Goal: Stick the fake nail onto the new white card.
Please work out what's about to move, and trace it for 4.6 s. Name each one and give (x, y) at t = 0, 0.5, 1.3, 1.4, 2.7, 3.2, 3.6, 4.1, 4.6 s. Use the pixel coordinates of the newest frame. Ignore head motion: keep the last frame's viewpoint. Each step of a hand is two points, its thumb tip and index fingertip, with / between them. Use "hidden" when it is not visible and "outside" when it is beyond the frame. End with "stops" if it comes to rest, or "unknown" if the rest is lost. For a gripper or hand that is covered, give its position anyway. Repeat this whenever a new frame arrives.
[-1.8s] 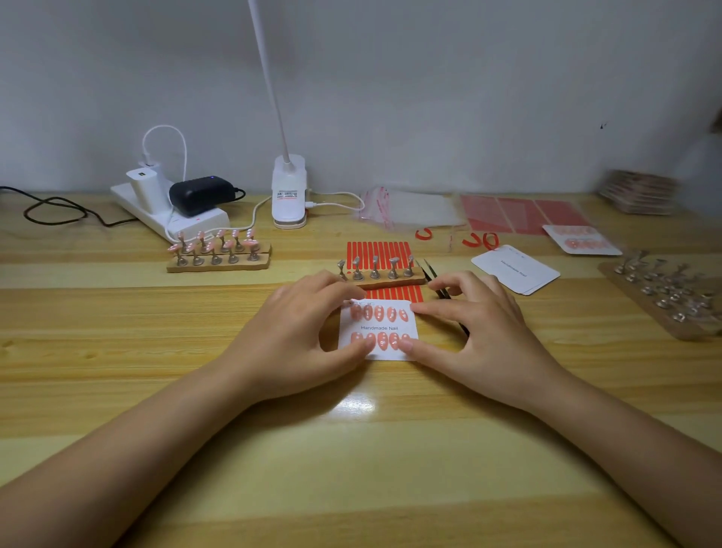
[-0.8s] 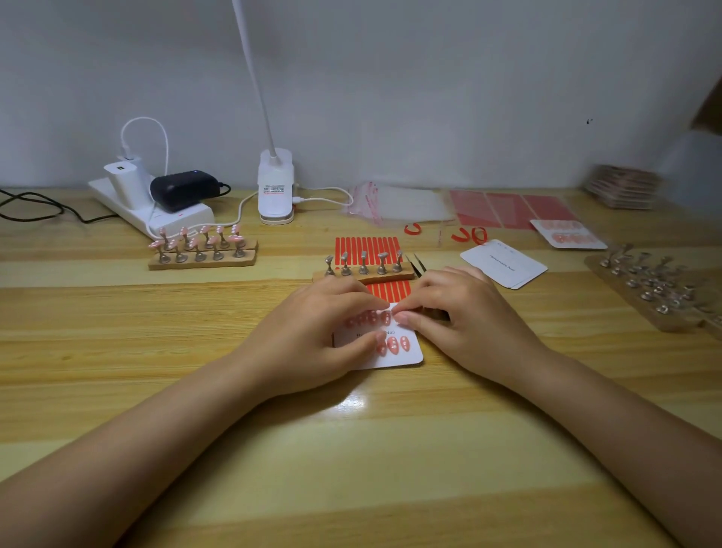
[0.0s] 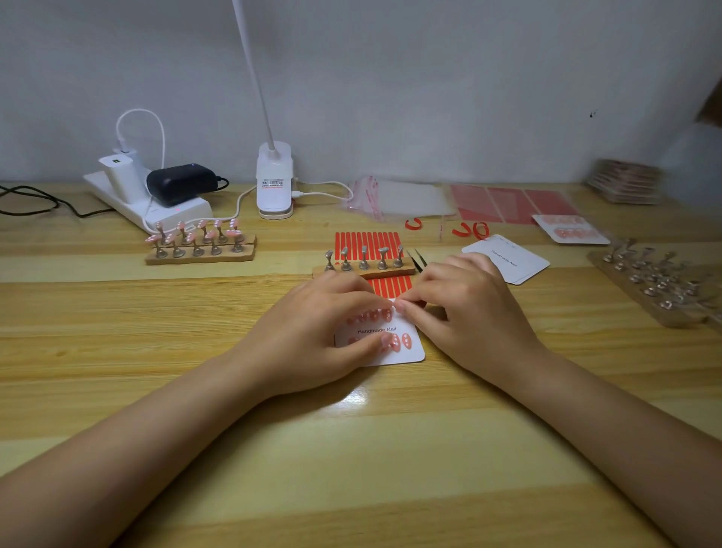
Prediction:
left hand: (393, 335)/(398, 307) (394, 336)/(396, 309) (392, 338)/(392, 299) (391, 338)/(391, 299) (395, 337)/(395, 309) (395, 338)/(393, 310) (396, 337)/(395, 307) (396, 326)/(391, 299) (377, 211)/(385, 192)
right hand: (397, 302)/(400, 308) (397, 315)/(403, 317) (404, 316)/(397, 313) (404, 315)/(395, 312) (400, 301)/(401, 306) (398, 317)/(406, 320) (406, 303)/(399, 313) (408, 297)/(404, 308) (403, 303)/(435, 312)

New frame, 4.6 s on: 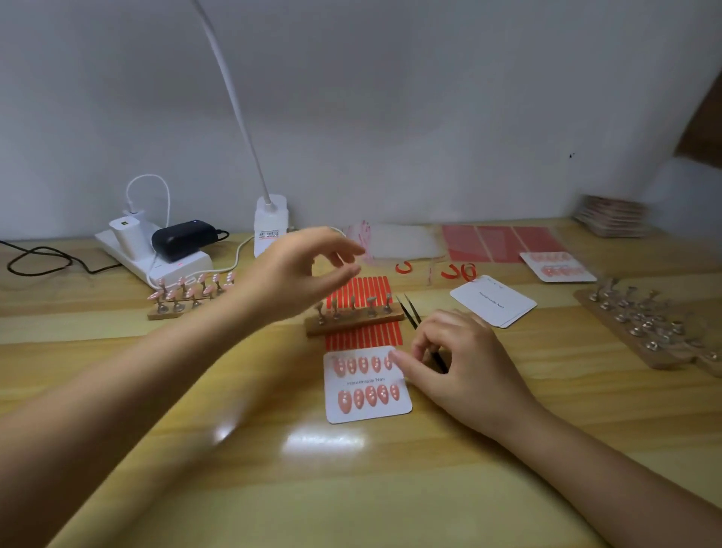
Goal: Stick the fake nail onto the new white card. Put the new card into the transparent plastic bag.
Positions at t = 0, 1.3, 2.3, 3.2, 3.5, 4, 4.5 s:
transparent plastic bag: hidden (402, 239) (411, 164) (406, 257) (371, 298) (330, 291) (307, 294)
left hand: (359, 267)/(367, 248) (383, 227)/(393, 230) (409, 158)/(410, 168) (354, 251)/(397, 285) (355, 314)/(361, 319) (297, 275)/(301, 291) (299, 278)/(301, 297)
right hand: (388, 356)/(417, 365) (382, 354)/(381, 361) (391, 343)/(381, 341) (424, 290)/(423, 302) (392, 324)/(398, 342) (398, 287)/(386, 258) (416, 184)/(414, 185)

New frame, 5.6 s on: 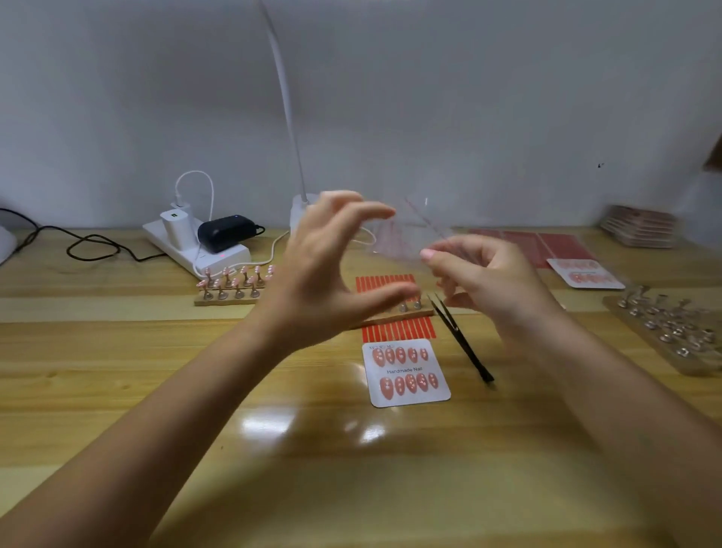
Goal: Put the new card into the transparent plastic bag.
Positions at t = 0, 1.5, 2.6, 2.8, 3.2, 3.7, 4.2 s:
white card with pink fake nails: (405, 372) (387, 352) (438, 274) (444, 285) (434, 315) (425, 339) (424, 355)
transparent plastic bag: (406, 240) (353, 255) (411, 364) (408, 367) (421, 346) (417, 345) (421, 354)
left hand: (419, 287)/(395, 219) (347, 259)/(337, 252) (417, 328)/(422, 313) (418, 324)/(422, 308) (423, 320)/(425, 305) (433, 309)/(428, 295) (425, 314)/(438, 296)
right hand: (418, 249)/(417, 252) (400, 354)/(400, 355) (455, 235)/(444, 243) (449, 243)/(439, 258) (427, 252)/(421, 283) (424, 287)/(420, 317) (429, 315)/(420, 311)

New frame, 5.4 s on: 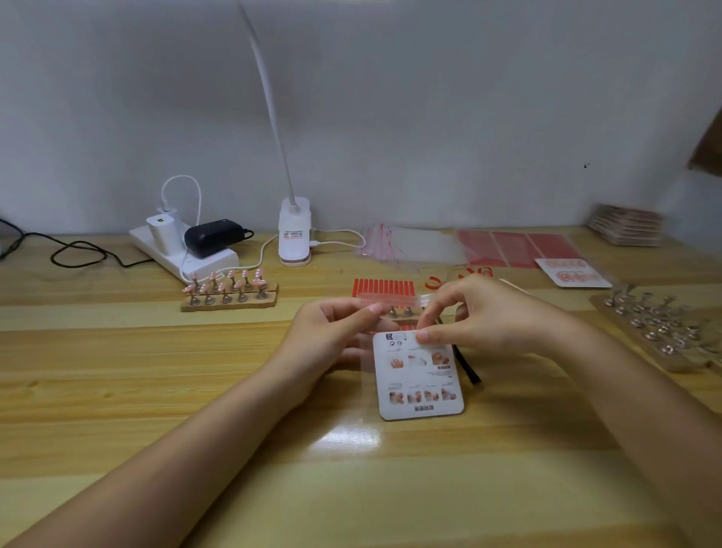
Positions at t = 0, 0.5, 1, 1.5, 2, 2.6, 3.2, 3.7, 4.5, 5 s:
white card with pink fake nails: (416, 374) (421, 387) (422, 398) (421, 406) (413, 404) (422, 384) (411, 379) (410, 379) (408, 372) (410, 369)
transparent plastic bag: (412, 365) (415, 382) (416, 391) (414, 398) (406, 397) (416, 376) (406, 371) (406, 371) (404, 364) (406, 362)
thin clear adhesive backing strip: hidden hidden hidden hidden (388, 320) (433, 294) (493, 257) (471, 264) (454, 276) hidden
left hand: (386, 310)/(394, 317) (391, 325)/(403, 329) (387, 334)/(404, 336) (389, 336)/(405, 346) (389, 331)/(406, 337) (382, 322)/(399, 320) (376, 315)/(392, 313) (375, 313)/(394, 311) (372, 308)/(387, 306) (382, 323)/(390, 303)
right hand: (406, 335)/(410, 336) (374, 313)/(370, 309) (380, 318)/(371, 310) (382, 321)/(379, 321) (384, 307)/(382, 318) (447, 267)/(438, 280) (529, 235)/(515, 246) (498, 251)/(481, 256) (464, 246)/(451, 264) (427, 311)/(427, 313)

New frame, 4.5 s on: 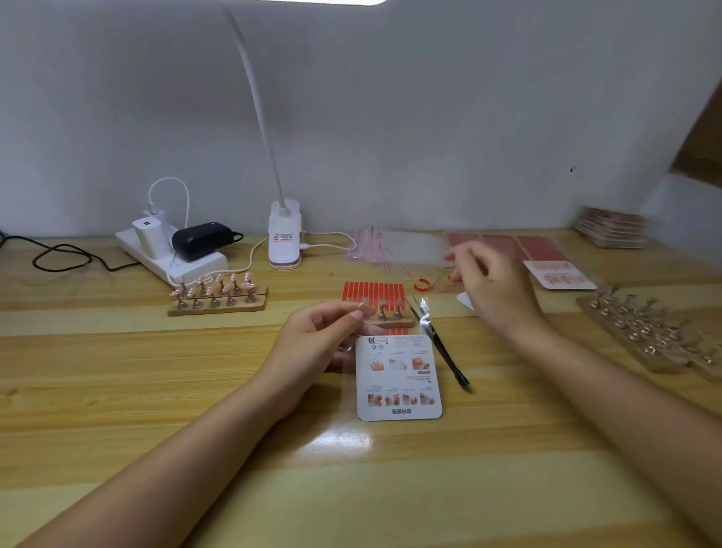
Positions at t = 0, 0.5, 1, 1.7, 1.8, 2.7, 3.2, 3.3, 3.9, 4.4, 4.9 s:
white card with pink fake nails: (397, 375) (399, 374) (390, 381) (397, 382) (398, 383) (392, 395) (391, 397) (391, 397) (393, 403) (384, 407) (397, 402)
transparent plastic bag: (393, 367) (394, 367) (386, 376) (394, 377) (393, 379) (387, 395) (386, 398) (386, 399) (388, 404) (380, 408) (392, 403)
left hand: (361, 312)/(376, 309) (370, 327)/(379, 307) (361, 341)/(372, 319) (358, 346)/(372, 337) (358, 349)/(372, 337) (350, 365)/(365, 368) (356, 376)/(363, 379) (356, 381)/(366, 382) (385, 376)/(369, 376) (373, 387)/(369, 391) (346, 391)/(372, 380)
right hand: (452, 249)/(440, 267) (415, 315)/(416, 317) (411, 336)/(415, 327) (410, 342)/(409, 338) (410, 343)/(407, 338) (417, 354)/(422, 362) (412, 358)/(417, 364) (413, 359)/(420, 366) (431, 368)/(409, 371) (400, 401)/(377, 392) (439, 406)/(417, 390)

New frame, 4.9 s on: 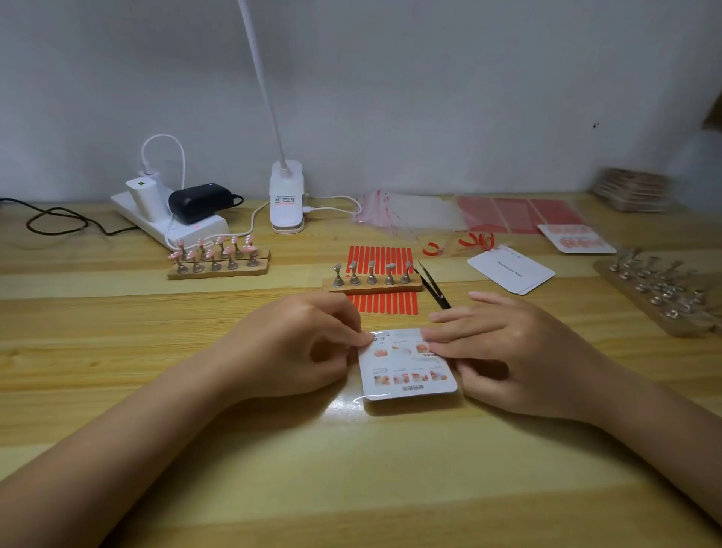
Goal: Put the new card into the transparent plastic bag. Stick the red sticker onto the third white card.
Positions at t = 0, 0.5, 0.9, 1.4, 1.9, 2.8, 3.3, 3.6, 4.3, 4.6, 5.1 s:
white card with pink fake nails: (406, 363) (411, 328) (413, 292) (421, 283) (578, 188) (582, 214) (584, 229) stops
transparent plastic bag: (402, 364) (407, 330) (410, 293) (418, 284) (574, 189) (579, 214) (581, 229) stops
wooden stand with empty metal nail holders: (372, 282) (372, 282) (372, 282) (372, 282) (372, 282) (372, 282) (371, 283) (420, 235) (624, 277) (616, 274) (616, 274)
left hand: (353, 353)/(380, 343) (372, 363)/(380, 338) (378, 314)/(386, 315) (380, 306)/(383, 290) (352, 282)/(352, 240) (344, 292)/(329, 238) (344, 291)/(327, 239) (343, 290)/(326, 240) (346, 295)/(338, 247) (345, 295)/(339, 248) (345, 296)/(344, 257)
right hand: (449, 369)/(426, 353) (441, 328)/(435, 325) (444, 296)/(454, 283) (453, 279)/(455, 297) (602, 178)/(604, 192) (511, 191)/(496, 179) (368, 285)/(365, 271) (418, 248)/(424, 243) (602, 285)/(634, 283) (602, 264)/(633, 240) (543, 253)/(548, 236)

